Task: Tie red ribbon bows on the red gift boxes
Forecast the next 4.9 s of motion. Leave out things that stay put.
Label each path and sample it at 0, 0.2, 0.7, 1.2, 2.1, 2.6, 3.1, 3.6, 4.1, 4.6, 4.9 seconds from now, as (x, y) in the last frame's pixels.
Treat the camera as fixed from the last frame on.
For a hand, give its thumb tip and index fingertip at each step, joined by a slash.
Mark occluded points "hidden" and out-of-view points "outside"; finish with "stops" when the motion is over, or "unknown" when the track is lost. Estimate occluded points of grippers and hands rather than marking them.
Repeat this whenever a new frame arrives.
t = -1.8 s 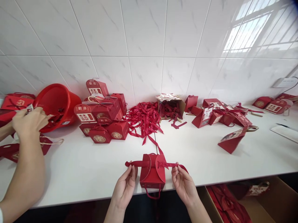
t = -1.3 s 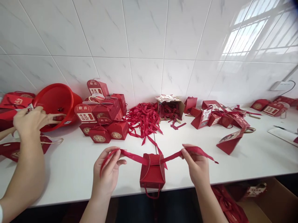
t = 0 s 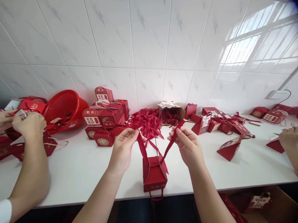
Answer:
red gift box with cord handle: (155, 173) (154, 175) (154, 174) (154, 174) (156, 174) (155, 173) (156, 172) (157, 178) (155, 176) (157, 177) (157, 179)
red satin ribbon: (162, 160) (162, 160) (157, 136) (155, 143) (155, 167) (154, 166) (155, 167) (155, 171) (154, 169) (158, 167) (155, 170)
left hand: (140, 131)/(138, 135) (140, 130)/(138, 136) (155, 136)/(155, 142) (152, 139)/(150, 153) (116, 176)/(111, 186) (148, 167)/(145, 163) (142, 165)/(140, 171) (148, 174)/(149, 180) (149, 172)/(157, 166) (148, 170)/(159, 171) (151, 170)/(156, 176)
right hand: (178, 130)/(175, 131) (175, 128)/(174, 134) (156, 139)/(152, 143) (162, 140)/(155, 143) (189, 160)/(189, 161) (158, 179)/(157, 156) (172, 167)/(177, 172) (163, 165)/(163, 168) (154, 171)/(152, 175) (160, 173)/(162, 171) (159, 176)/(159, 175)

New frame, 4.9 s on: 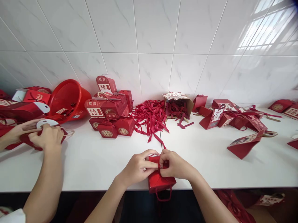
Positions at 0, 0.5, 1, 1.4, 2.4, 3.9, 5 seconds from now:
red gift box with cord handle: (161, 174) (159, 170) (160, 172) (161, 171) (207, 130) (222, 126) (222, 126)
red satin ribbon: (159, 166) (158, 164) (159, 166) (160, 165) (210, 124) (225, 119) (225, 119)
red gift box with gold emblem: (124, 126) (124, 126) (124, 126) (124, 126) (124, 126) (143, 155) (156, 170)
red satin ribbon: (160, 141) (160, 141) (160, 141) (160, 141) (160, 141) (227, 173) (175, 186)
left hand: (154, 165)/(160, 172) (146, 165)/(146, 170) (151, 166)/(148, 173) (146, 163)/(142, 170) (154, 166)/(153, 157) (126, 145)/(130, 137) (154, 164)/(159, 162)
right hand: (163, 172)/(163, 171) (172, 165)/(172, 166) (175, 163)/(176, 165) (177, 166)/(178, 164) (205, 145)/(223, 137) (219, 174)/(212, 171) (169, 167)/(169, 167)

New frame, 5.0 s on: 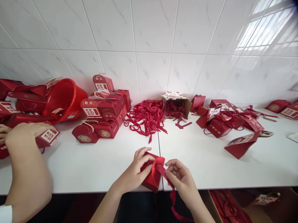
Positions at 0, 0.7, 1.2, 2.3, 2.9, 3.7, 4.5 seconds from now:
red gift box with gold emblem: (153, 172) (150, 173) (151, 172) (153, 172) (151, 170) (161, 167) (161, 167)
red satin ribbon: (170, 189) (175, 196) (175, 185) (142, 165) (160, 166) (168, 160) (168, 159)
left hand: (151, 166)/(156, 164) (147, 164)/(148, 164) (138, 162)/(137, 163) (141, 159)/(140, 167) (143, 156)/(143, 155) (140, 159)/(136, 163) (136, 164)/(139, 157)
right hand: (166, 169)/(166, 168) (160, 160)/(157, 164) (202, 172)/(190, 176) (148, 164)/(146, 169) (164, 166)/(165, 176) (183, 153)/(184, 153) (189, 162)/(184, 158)

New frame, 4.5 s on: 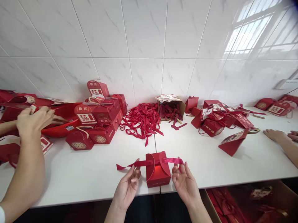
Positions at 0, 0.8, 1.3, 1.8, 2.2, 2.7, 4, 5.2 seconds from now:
red gift box with gold emblem: (157, 169) (152, 176) (148, 182) (148, 186) (149, 184) (149, 181) (156, 172) (164, 176)
red satin ribbon: (164, 160) (161, 159) (160, 158) (154, 139) (153, 139) (149, 147) (155, 166) (163, 169)
left hand: (133, 168)/(136, 161) (142, 137)/(141, 134) (135, 130)/(137, 128) (151, 143)/(154, 150) (153, 143)/(156, 149) (147, 142)/(154, 154) (149, 166)/(148, 160) (152, 177)/(149, 192)
right hand: (184, 162)/(180, 159) (183, 133)/(179, 133) (177, 127)/(173, 130) (160, 138)/(154, 133) (156, 140)/(155, 152) (163, 147)/(150, 145) (159, 173)/(160, 153) (177, 160)/(174, 166)

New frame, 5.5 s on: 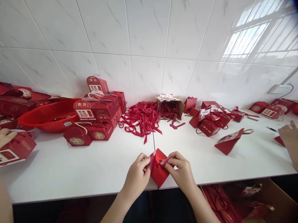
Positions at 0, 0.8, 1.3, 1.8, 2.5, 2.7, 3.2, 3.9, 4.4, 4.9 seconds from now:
red gift box with gold emblem: (159, 168) (159, 175) (158, 176) (158, 176) (154, 174) (154, 172) (153, 172) (187, 152) (209, 135) (209, 135)
red satin ribbon: (159, 163) (160, 164) (157, 167) (156, 169) (155, 166) (153, 165) (153, 166) (190, 146) (212, 128) (212, 128)
small red ribbon ornament: hidden hidden hidden hidden hidden hidden (124, 140) (124, 140) (124, 140) (152, 169)
left hand: (151, 164)/(155, 168) (155, 166)/(162, 172) (153, 170)/(161, 174) (152, 173)/(153, 174) (149, 166)/(146, 171) (145, 161)/(142, 168) (142, 164)/(140, 169) (137, 165)/(137, 155) (128, 140)/(125, 141) (153, 178)/(151, 182)
right hand: (164, 161)/(162, 167) (163, 172)/(164, 172) (162, 174)/(161, 174) (162, 174)/(164, 174) (168, 166)/(169, 168) (169, 168)/(172, 169) (170, 170)/(172, 173) (190, 158)/(201, 143) (177, 160)/(182, 151) (151, 177)/(148, 174)

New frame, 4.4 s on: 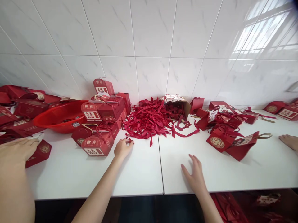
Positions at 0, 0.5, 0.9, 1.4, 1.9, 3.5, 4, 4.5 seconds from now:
small red ribbon ornament: (129, 142) (158, 175) (176, 135) hidden hidden hidden hidden hidden
red gift box with arched flap and cord handles: (98, 143) (98, 143) (98, 143) (97, 143) (139, 172) (150, 162) stops
red satin ribbon: hidden hidden hidden hidden hidden (210, 179) (175, 184) (174, 183)
left hand: (133, 141)/(130, 143) (159, 183)/(156, 187) (145, 186)/(143, 176) (107, 145)/(82, 138) (138, 186)/(128, 157) (150, 164)/(149, 156) (146, 161)/(150, 158) (151, 157)/(156, 154)
right hand: (184, 164)/(188, 155) (156, 182)/(153, 178) (182, 142)/(179, 143) (176, 166)/(175, 157) (176, 164)/(175, 156) (230, 151)/(227, 141) (164, 156)/(160, 150) (162, 157)/(159, 149)

